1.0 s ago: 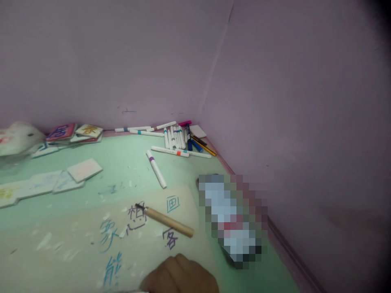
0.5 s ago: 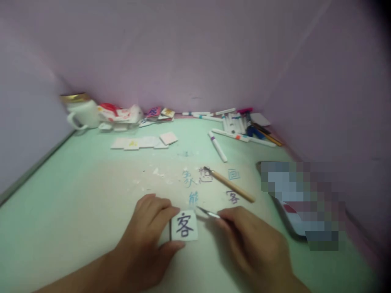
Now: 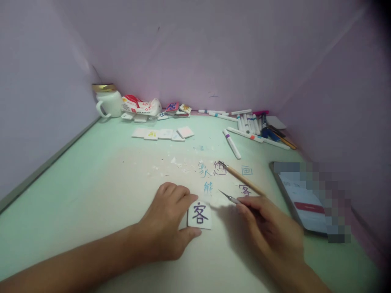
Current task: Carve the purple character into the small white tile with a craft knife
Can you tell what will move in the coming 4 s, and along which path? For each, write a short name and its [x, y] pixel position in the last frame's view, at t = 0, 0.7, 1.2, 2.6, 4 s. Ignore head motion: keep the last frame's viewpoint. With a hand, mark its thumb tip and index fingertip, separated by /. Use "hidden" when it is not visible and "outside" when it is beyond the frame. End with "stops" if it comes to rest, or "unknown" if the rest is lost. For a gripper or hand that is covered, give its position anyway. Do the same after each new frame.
silver craft knife: [236, 202] [224, 212] [224, 212] [224, 214] [223, 219]
left hand: [196, 224]/[200, 201] [195, 223]/[200, 204] [195, 222]/[199, 204] [194, 225]/[200, 208] [194, 225]/[199, 209]
right hand: [241, 205]/[237, 203] [234, 216]/[227, 214] [231, 215]/[226, 213] [230, 218]/[226, 216] [230, 222]/[226, 221]

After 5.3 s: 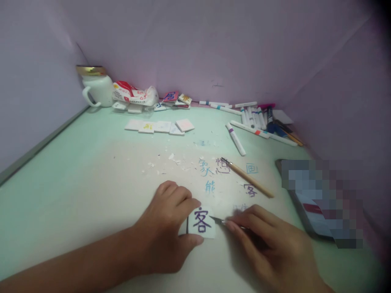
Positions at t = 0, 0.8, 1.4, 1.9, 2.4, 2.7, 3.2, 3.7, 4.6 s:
small white tile with purple character: [202, 221] [203, 221] [202, 222] [201, 221] [201, 221] [202, 221] [202, 221] [219, 223] [204, 224]
silver craft knife: [227, 223] [227, 225] [224, 226] [224, 226] [223, 228] [222, 230] [223, 222] [250, 217] [265, 222]
left hand: [194, 231]/[201, 214] [197, 230]/[203, 211] [199, 229]/[203, 212] [198, 228]/[202, 210] [197, 228]/[200, 211] [196, 228]/[201, 211] [198, 228]/[201, 209] [193, 254]/[230, 254] [201, 232]/[205, 208]
right hand: [234, 223]/[229, 226] [233, 225]/[230, 230] [229, 224]/[230, 233] [230, 223]/[231, 231] [229, 226]/[233, 239] [232, 229]/[232, 240] [233, 222]/[230, 230] [258, 222]/[254, 224] [267, 227]/[255, 230]

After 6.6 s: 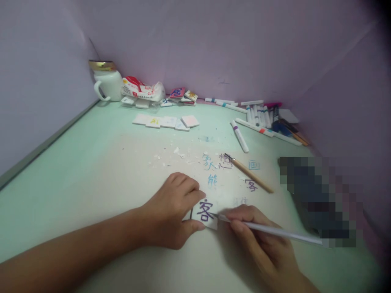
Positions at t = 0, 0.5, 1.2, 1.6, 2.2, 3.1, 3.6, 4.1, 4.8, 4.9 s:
small white tile with purple character: [205, 212] [206, 211] [206, 211] [206, 211] [198, 204] [196, 207] [195, 214] stops
silver craft knife: [263, 228] [272, 227] [270, 224] [273, 226] [258, 245] [238, 211] [225, 213] [224, 213] [217, 221] [218, 220]
left hand: [201, 220]/[205, 201] [201, 219]/[207, 201] [202, 219]/[207, 201] [202, 218]/[207, 200] [199, 216]/[200, 195] [193, 221]/[203, 198] [195, 224]/[199, 204] [197, 226]/[200, 206] stops
right hand: [234, 221]/[226, 222] [243, 217]/[234, 226] [243, 217]/[234, 226] [245, 218]/[235, 229] [251, 231]/[239, 211] [249, 218]/[234, 208] [233, 219]/[225, 215] [234, 218]/[225, 213] [230, 223]/[220, 221] [230, 224]/[220, 222]

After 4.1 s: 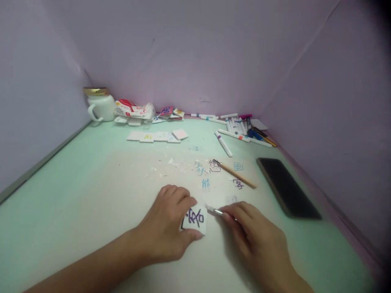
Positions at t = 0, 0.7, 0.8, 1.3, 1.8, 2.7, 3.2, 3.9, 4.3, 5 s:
silver craft knife: [219, 212] [215, 221] [215, 220] [215, 216] [217, 218] [215, 220] [218, 216] [218, 217] [219, 218] [222, 218]
left hand: [197, 229]/[198, 209] [198, 229]/[198, 211] [198, 229]/[197, 209] [198, 230]/[197, 208] [195, 228]/[197, 208] [194, 228]/[194, 209] [197, 228]/[197, 209] [199, 229]/[198, 208] [198, 229]/[199, 207] [201, 228]/[206, 202]
right hand: [228, 215]/[220, 213] [225, 221]/[217, 221] [226, 221]/[217, 222] [226, 219]/[218, 218] [227, 218]/[218, 218] [226, 221]/[218, 222] [229, 217]/[220, 218] [230, 219]/[221, 218] [229, 219]/[221, 220] [232, 221]/[226, 221]

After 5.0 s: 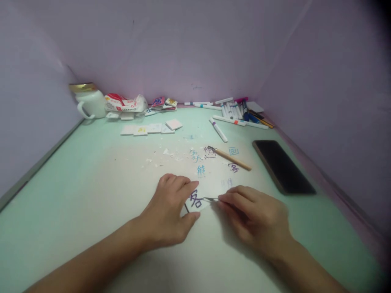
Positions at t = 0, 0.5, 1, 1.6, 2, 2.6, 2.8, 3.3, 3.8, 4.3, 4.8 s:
left hand: [196, 210]/[200, 186] [195, 210]/[200, 191] [195, 210]/[201, 191] [194, 209]/[200, 191] [194, 209]/[201, 192] [195, 209]/[200, 191] [194, 209]/[199, 191] [203, 217]/[196, 185] [193, 215]/[199, 191] [193, 214]/[198, 192] [195, 214]/[197, 194]
right hand: [225, 201]/[220, 202] [225, 202]/[218, 204] [219, 198]/[217, 202] [218, 202]/[220, 210] [222, 203]/[219, 207] [220, 203]/[221, 211] [221, 204]/[224, 212] [228, 196]/[225, 201] [225, 197]/[221, 203] [221, 199]/[217, 204] [220, 196]/[216, 200]

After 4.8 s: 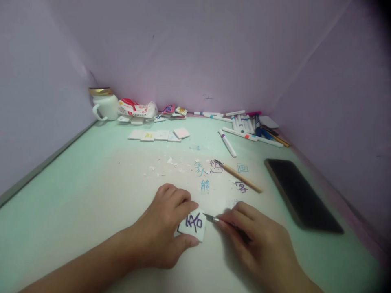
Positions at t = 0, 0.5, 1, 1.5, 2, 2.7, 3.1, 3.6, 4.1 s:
small white tile with purple character: [193, 223] [193, 222] [192, 223] [193, 223] [193, 222] [195, 215] [201, 230] [163, 207] [151, 242]
silver craft knife: [218, 221] [217, 219] [216, 221] [215, 220] [215, 221] [230, 206] [239, 206] [242, 201] [206, 241]
left hand: [194, 236]/[198, 213] [194, 237]/[198, 212] [195, 239]/[198, 213] [197, 239]/[198, 212] [197, 239]/[198, 212] [203, 241]/[193, 203] [184, 236]/[204, 231] [156, 216]/[169, 190] [142, 269]/[156, 212]
right hand: [225, 220]/[219, 223] [222, 220]/[218, 222] [222, 222]/[221, 229] [222, 221]/[219, 224] [222, 221]/[220, 226] [233, 206]/[229, 206] [238, 207]/[234, 206] [240, 202]/[239, 207] [172, 226]/[175, 245]

